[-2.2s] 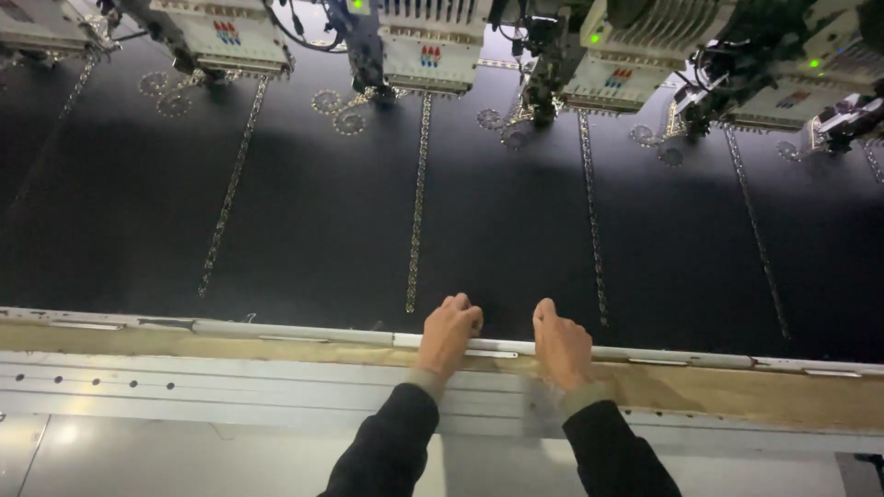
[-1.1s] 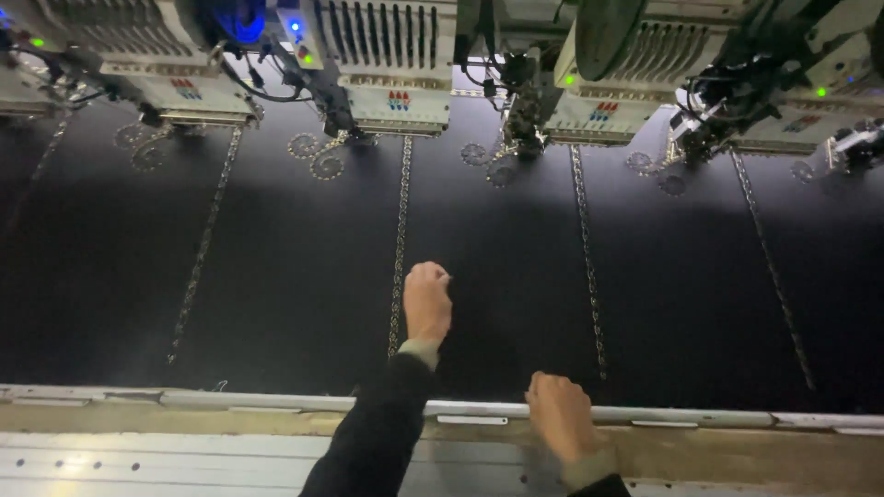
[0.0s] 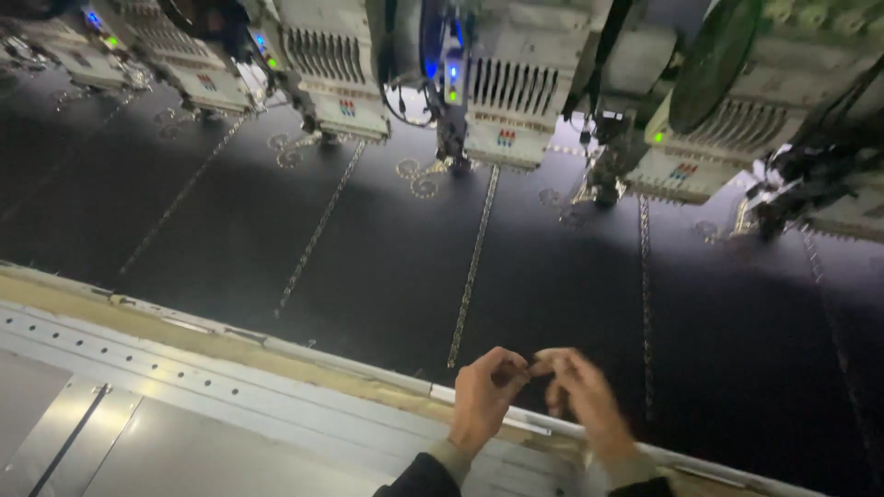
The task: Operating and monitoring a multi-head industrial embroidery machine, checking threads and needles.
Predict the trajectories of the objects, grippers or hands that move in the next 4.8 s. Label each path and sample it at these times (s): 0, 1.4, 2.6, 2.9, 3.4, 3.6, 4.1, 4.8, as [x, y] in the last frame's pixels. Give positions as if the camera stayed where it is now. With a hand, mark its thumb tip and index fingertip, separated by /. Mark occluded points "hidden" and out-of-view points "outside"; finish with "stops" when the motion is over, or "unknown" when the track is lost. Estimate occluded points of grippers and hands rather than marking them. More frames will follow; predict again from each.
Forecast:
small wad of loose thread ends: [533, 366] hidden [306, 385] [356, 447] [397, 460] [374, 437] [319, 389] [365, 405]
left hand: [525, 374]/[524, 368] [280, 322]/[279, 321] [261, 365]/[266, 366] [329, 347]/[335, 345] [316, 342]/[317, 328] [238, 309]/[242, 293] [292, 326]/[298, 329] [351, 414]/[353, 407]
right hand: [561, 357]/[541, 362] [284, 321]/[280, 319] [297, 379]/[296, 390] [342, 449]/[343, 454] [388, 454]/[386, 460] [366, 427]/[365, 437] [313, 382]/[310, 388] [373, 402]/[373, 403]

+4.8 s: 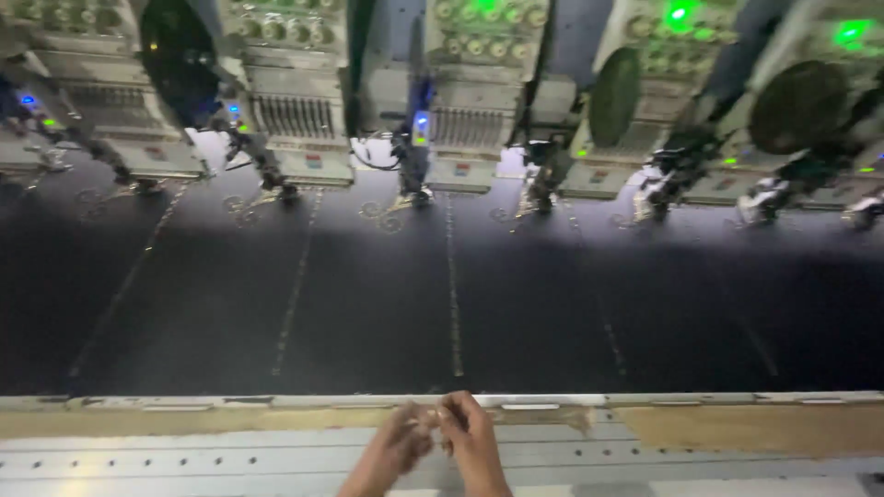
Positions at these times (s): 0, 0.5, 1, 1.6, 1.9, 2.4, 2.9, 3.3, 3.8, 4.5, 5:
small wad of loose thread ends: [434, 414] [639, 496] outside outside outside hidden hidden hidden hidden hidden hidden
left hand: [422, 426]/[421, 421] outside/[625, 486] outside outside outside outside outside outside outside outside outside
right hand: [442, 408]/[441, 410] [651, 489]/outside outside outside outside outside unknown

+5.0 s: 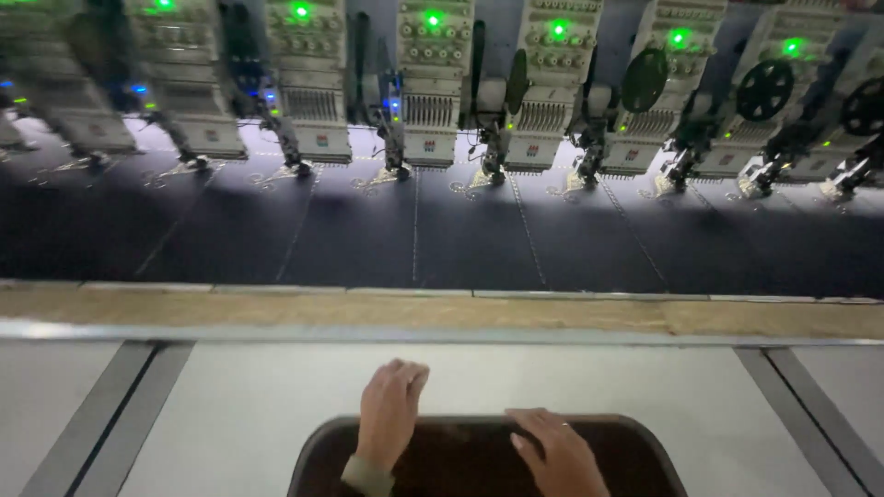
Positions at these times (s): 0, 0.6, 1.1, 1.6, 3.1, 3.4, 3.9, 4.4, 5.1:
left hand: [421, 366]/[414, 380] [433, 273]/[421, 269] [415, 266]/[417, 271] [402, 247]/[403, 249] [499, 255]/[499, 249] [489, 247]/[491, 248] [502, 252]/[506, 251] [503, 258]/[509, 255] [511, 268]/[517, 267]
right hand: [516, 431]/[508, 406] [509, 272]/[504, 268] [501, 238]/[500, 236] [482, 233]/[480, 234] [511, 273]/[514, 274] [523, 261]/[524, 262] [552, 272]/[554, 272] [553, 259]/[552, 262] [552, 274]/[549, 276]

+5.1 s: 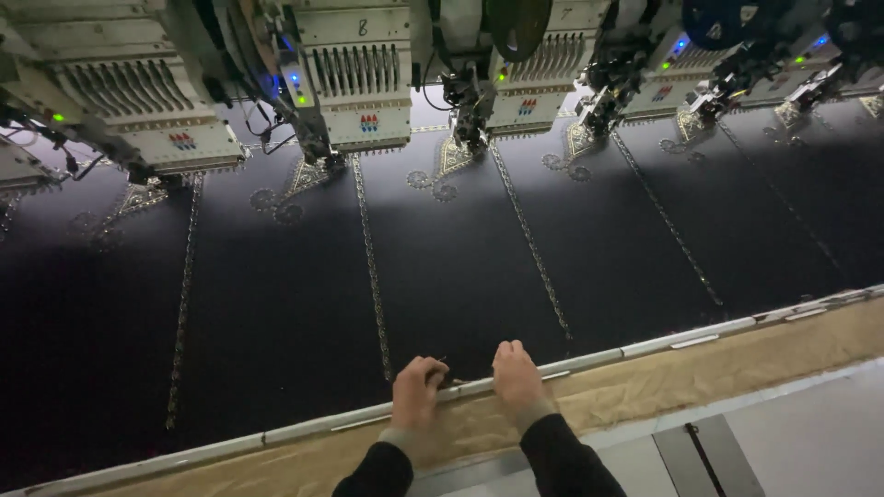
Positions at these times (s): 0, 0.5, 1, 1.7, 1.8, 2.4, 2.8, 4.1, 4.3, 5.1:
tangle of reddish-gold thread: [503, 374] [508, 378] [522, 365] [615, 370] [611, 390] hidden hidden hidden hidden hidden
left hand: [440, 377]/[448, 373] [494, 377]/[503, 376] [515, 365]/[524, 365] [614, 369]/[621, 370] [618, 395]/[610, 405] outside outside outside outside outside
right hand: [502, 362]/[499, 364] [519, 378]/[518, 383] [608, 338]/[606, 339] [617, 351]/[609, 362] [616, 368]/[614, 386] outside outside outside outside outside

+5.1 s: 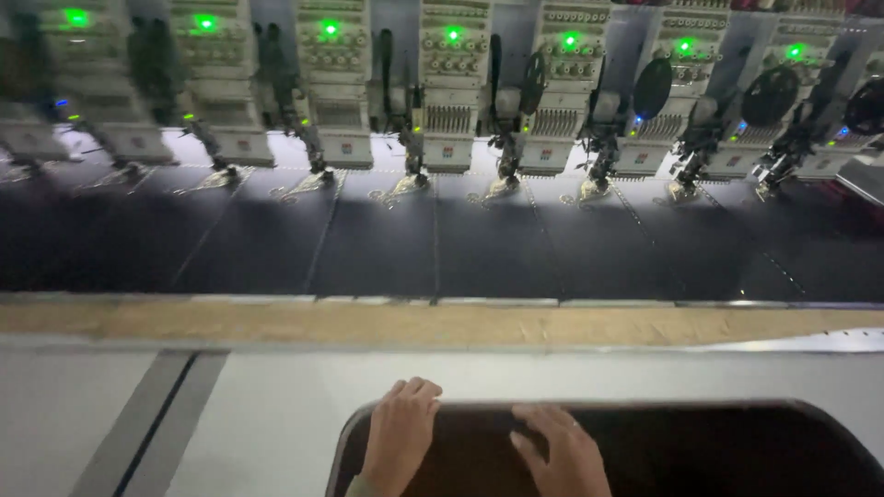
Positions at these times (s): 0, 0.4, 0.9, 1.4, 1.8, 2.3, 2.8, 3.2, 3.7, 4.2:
left hand: [432, 405]/[438, 405] [456, 294]/[459, 292] [449, 284]/[450, 288] [479, 273]/[480, 277] [437, 304]/[430, 304] [427, 305]/[423, 306] [430, 301]/[433, 299] [395, 289]/[393, 294] [541, 275]/[536, 266] [528, 228]/[529, 229]
right hand: [518, 436]/[515, 413] [503, 346]/[503, 337] [493, 305]/[491, 298] [486, 267]/[467, 291] [501, 273]/[498, 287] [480, 265]/[475, 279] [490, 273]/[488, 286] [522, 265]/[520, 278] [551, 263]/[553, 276] [535, 227]/[522, 243]

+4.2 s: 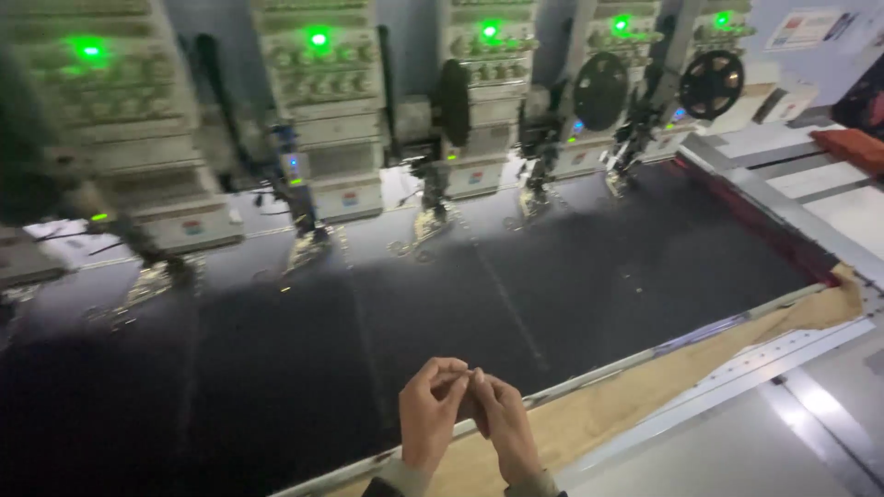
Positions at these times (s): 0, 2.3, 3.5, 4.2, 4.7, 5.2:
left hand: [467, 374]/[468, 371] [466, 407]/[478, 434] [474, 462]/[491, 434] [407, 285]/[407, 281] [400, 220]/[394, 222] [398, 225]/[395, 222]

